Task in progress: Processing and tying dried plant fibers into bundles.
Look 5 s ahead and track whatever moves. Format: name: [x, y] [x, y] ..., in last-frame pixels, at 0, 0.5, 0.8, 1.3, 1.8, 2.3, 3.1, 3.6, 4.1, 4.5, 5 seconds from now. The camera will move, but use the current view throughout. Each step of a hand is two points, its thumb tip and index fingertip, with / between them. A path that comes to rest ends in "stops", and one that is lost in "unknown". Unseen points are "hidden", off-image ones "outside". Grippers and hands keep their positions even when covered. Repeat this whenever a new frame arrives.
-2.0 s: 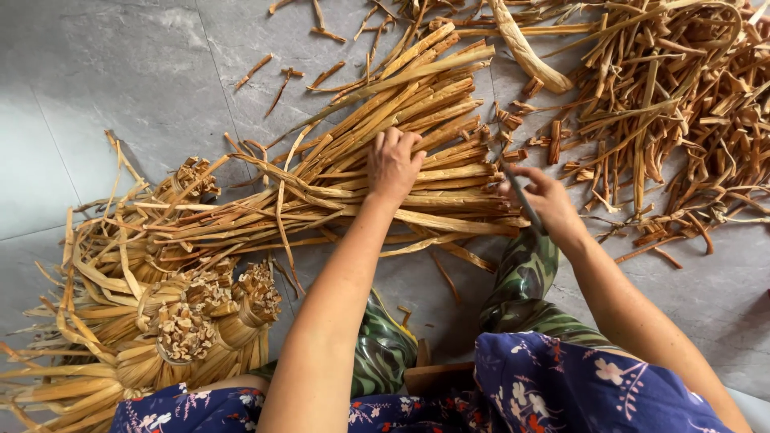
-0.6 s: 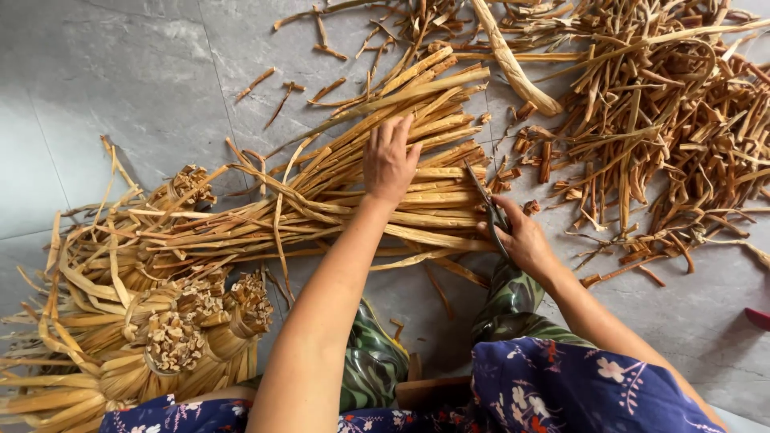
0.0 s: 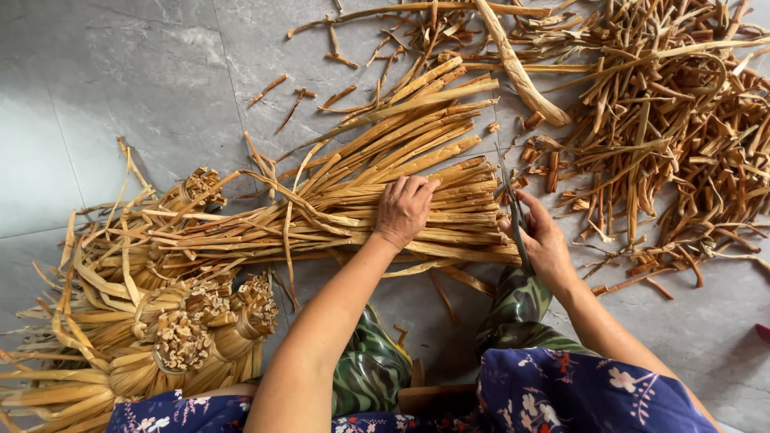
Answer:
metal scissors with dark handles: [515, 216] [505, 212] [503, 210] [516, 210] [511, 205] [508, 202] [529, 203] [544, 200] [536, 200] [528, 201] [547, 187]
left hand: [430, 194]/[437, 181] [428, 136]/[424, 110] [418, 151]/[410, 147] [419, 131]/[405, 106] [432, 161]/[425, 144] [440, 178]/[434, 154] [441, 181]/[432, 160] [443, 186]/[433, 159] [437, 186]/[430, 153] [412, 175]/[414, 140] [462, 112]/[448, 78]
right hand: [502, 225]/[512, 198] [495, 230]/[508, 203] [495, 230]/[507, 203] [506, 229]/[517, 202] [503, 230]/[516, 190] [497, 225]/[507, 189] [516, 225]/[527, 193] [528, 215]/[548, 181] [518, 220]/[539, 182] [511, 213]/[525, 182] [536, 201]/[542, 182]

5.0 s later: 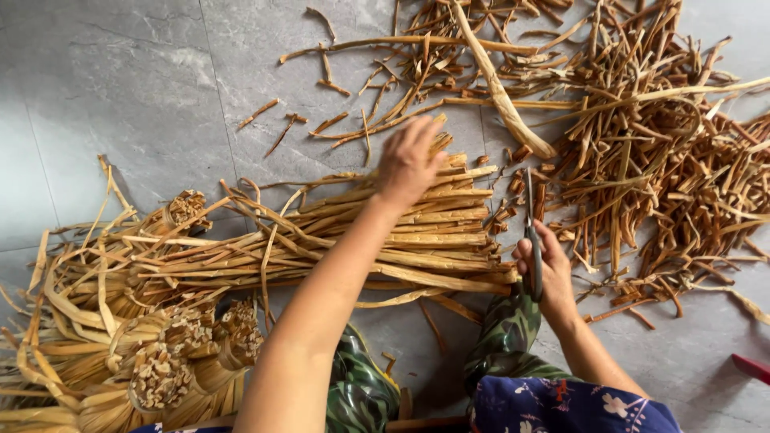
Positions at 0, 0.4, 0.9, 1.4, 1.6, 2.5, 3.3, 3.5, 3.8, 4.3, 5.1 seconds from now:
metal scissors with dark handles: [532, 238] [541, 234] [544, 239] [508, 257] [495, 259] [547, 194] stops
loose bundle of long dried stalks: [349, 236] [349, 230] [349, 230] [318, 238] [315, 232] [362, 227] stops
thick pale dried stalk: [498, 96] [496, 94] [479, 109] [376, 170] [387, 196] hidden hidden hidden hidden hidden hidden
long bent tapering dried stalk: hidden hidden hidden outside outside outside outside outside outside [501, 73] [517, 39]
long curved golden dried stalk: [411, 40] [411, 40] [411, 40] [411, 40] [411, 40] [411, 40] [411, 40] [411, 40] [411, 40] [411, 40] [410, 187]
left hand: [448, 153]/[434, 121] [483, 116]/[516, 97] [460, 129]/[465, 113] [375, 166]/[373, 169] [383, 184]/[375, 167] [275, 120]/[235, 117] [280, 132]/[237, 126] [276, 128]/[234, 121] [286, 117]/[243, 110] [302, 126]/[254, 117] [378, 205]/[374, 197]
right hand: [522, 242]/[526, 221] [530, 253]/[530, 234] [532, 250]/[536, 226] [506, 260]/[520, 232] [501, 266]/[512, 243] [520, 174]/[493, 156] outside outside outside [496, 76]/[496, 59] [451, 194]/[444, 174]

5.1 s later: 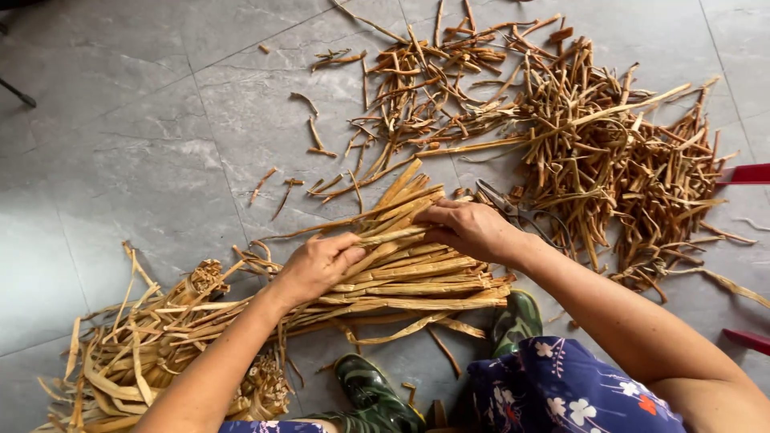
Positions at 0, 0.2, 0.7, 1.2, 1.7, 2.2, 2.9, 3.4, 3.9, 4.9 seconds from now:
loose bundle of long dried stalks: [355, 283] [355, 283] [355, 283] [355, 283] [355, 283] [355, 283] [337, 276] [331, 273] [332, 299] [320, 286]
long bent tapering dried stalk: [463, 106] [463, 106] [463, 106] [463, 106] [463, 106] [463, 106] [463, 106] [460, 95] [499, 173] [510, 207]
long curved golden dried stalk: [391, 236] [391, 236] [372, 257] [372, 256] [372, 256] hidden hidden hidden hidden hidden
thin straight golden dried stalk: [475, 147] [475, 147] [481, 161] [456, 128] [406, 209] hidden hidden hidden hidden hidden
long flat pale dried stalk: [608, 112] [608, 112] [608, 112] [608, 112] [608, 112] [552, 131] [354, 189] [342, 188] hidden hidden
left hand: [367, 254]/[363, 247] [366, 254]/[368, 238] [370, 248]/[371, 230] [354, 225]/[353, 181] [389, 217]/[392, 190] [361, 242]/[359, 205] [357, 232]/[351, 206] [355, 239]/[353, 218] [399, 234]/[371, 202] [410, 294]/[406, 254]
right hand: [427, 236]/[419, 220] [424, 237]/[418, 214] [467, 188]/[460, 179] [484, 142]/[485, 135] [436, 200]/[428, 193] [555, 146]/[547, 137] [498, 120]/[506, 89] [455, 90]/[453, 56] [478, 109]/[486, 112] [491, 255]/[486, 222]

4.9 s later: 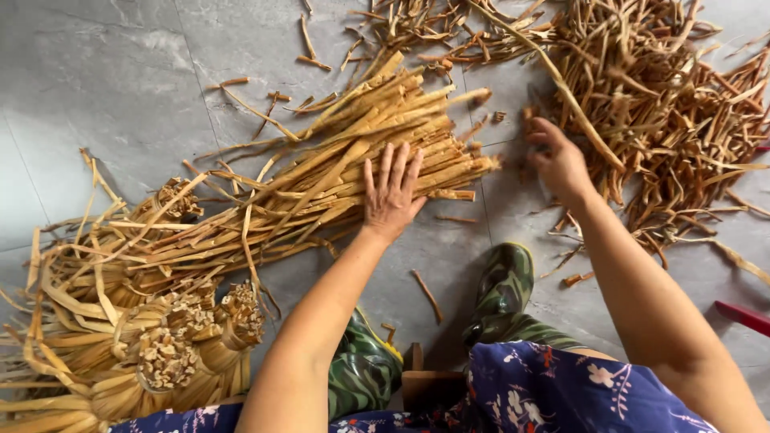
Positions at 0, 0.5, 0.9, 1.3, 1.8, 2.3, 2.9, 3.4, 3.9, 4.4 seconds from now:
loose bundle of long dried stalks: [334, 178] [332, 183] [336, 197] [341, 198] [350, 208] [350, 212] [351, 219] stops
left hand: [427, 209]/[429, 160] [405, 129]/[355, 79] [416, 168]/[374, 109] [428, 156]/[382, 95] [444, 226]/[418, 136] [435, 229]/[419, 150] [455, 251]/[428, 159] [438, 221]/[418, 151] [442, 236]/[422, 150] [439, 231]/[422, 161]
right hand: [523, 170]/[523, 132] [463, 191]/[479, 153] [481, 148]/[493, 113] [460, 151]/[464, 144] [445, 241]/[439, 228] [500, 137]/[502, 116] [474, 213]/[493, 181] [484, 239]/[483, 222] [478, 231]/[479, 224] [504, 194]/[507, 175]

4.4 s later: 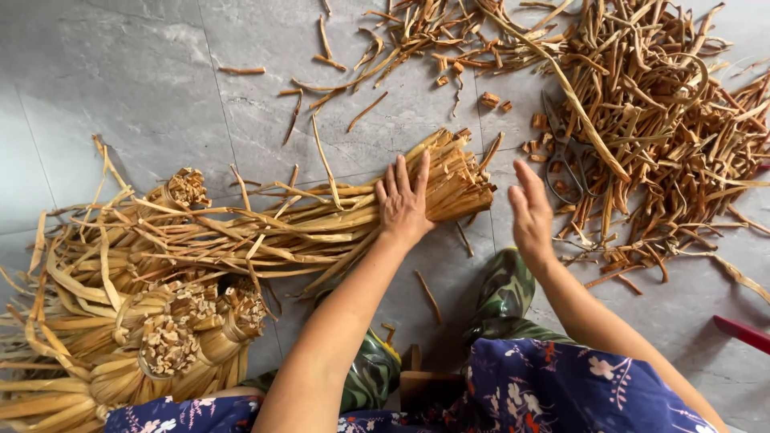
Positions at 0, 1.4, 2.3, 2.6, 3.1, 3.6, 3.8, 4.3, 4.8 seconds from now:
metal scissors with dark handles: [561, 147] [561, 147] [561, 147] [561, 147] [561, 147] [561, 147] [561, 147] [575, 113] [561, 417]
loose bundle of long dried stalks: [349, 213] [345, 216] [270, 135] [258, 143] [175, 168] [96, 74] [80, 88] [33, 292] [207, 188]
long bent tapering dried stalk: [570, 96] [564, 81] [362, 46] [325, 100] [268, 201] outside outside [24, 302] outside
left hand: [436, 224]/[422, 152] [419, 196]/[425, 152] [263, 108]/[264, 8] [278, 127]/[259, 12] [121, 152]/outside [43, 99]/[57, 30] outside/[14, 51] outside [213, 190]/[192, 128]
right hand: [503, 187]/[506, 169] [572, 97]/[578, 92] [360, 9]/[335, 5] outside/[346, 41] [478, 160]/[423, 72] [635, 155]/[643, 146] [603, 126]/[616, 106] [580, 121]/[597, 97] [576, 326]/[655, 189]

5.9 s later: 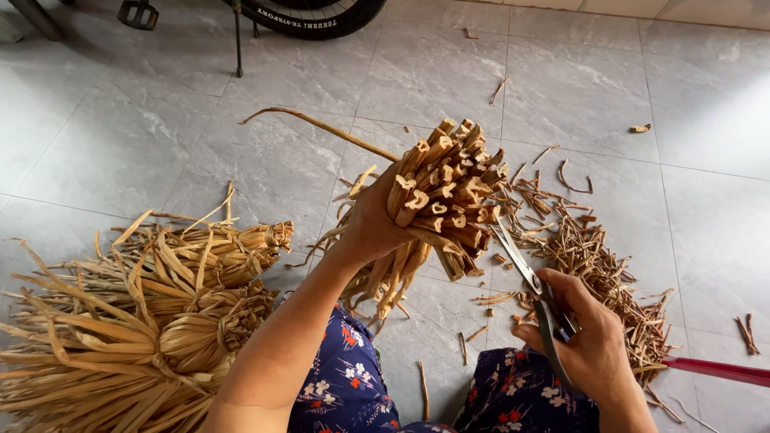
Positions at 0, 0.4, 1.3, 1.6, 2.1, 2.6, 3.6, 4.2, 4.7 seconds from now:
metal scissors with dark handles: [537, 289] [532, 288] [539, 298] [546, 296] [549, 301] [577, 281] [550, 293] [560, 281] [543, 285]
loose bundle of long dried stalks: [415, 216] [417, 214] [437, 225] [442, 228] [442, 229] [454, 234] [433, 225] [440, 232] [443, 238]
long bent tapering dried stalk: [385, 154] [378, 156] [399, 164] [407, 167] [410, 172] [422, 183] [490, 203] [507, 217] [415, 167]
left hand: [442, 237]/[418, 163] [441, 229]/[410, 153] [458, 244]/[435, 164] [463, 253]/[441, 168] [460, 253]/[442, 172] [473, 267]/[464, 183] [452, 235]/[453, 205] [453, 242]/[453, 209] [459, 249]/[455, 207]
right hand: [515, 328]/[545, 270] [510, 329]/[539, 274] [513, 321]/[544, 277] [512, 323]/[548, 277] [515, 330]/[548, 286] [527, 305]/[574, 259] [510, 319]/[547, 269] [511, 303]/[552, 258] [503, 303]/[535, 269]

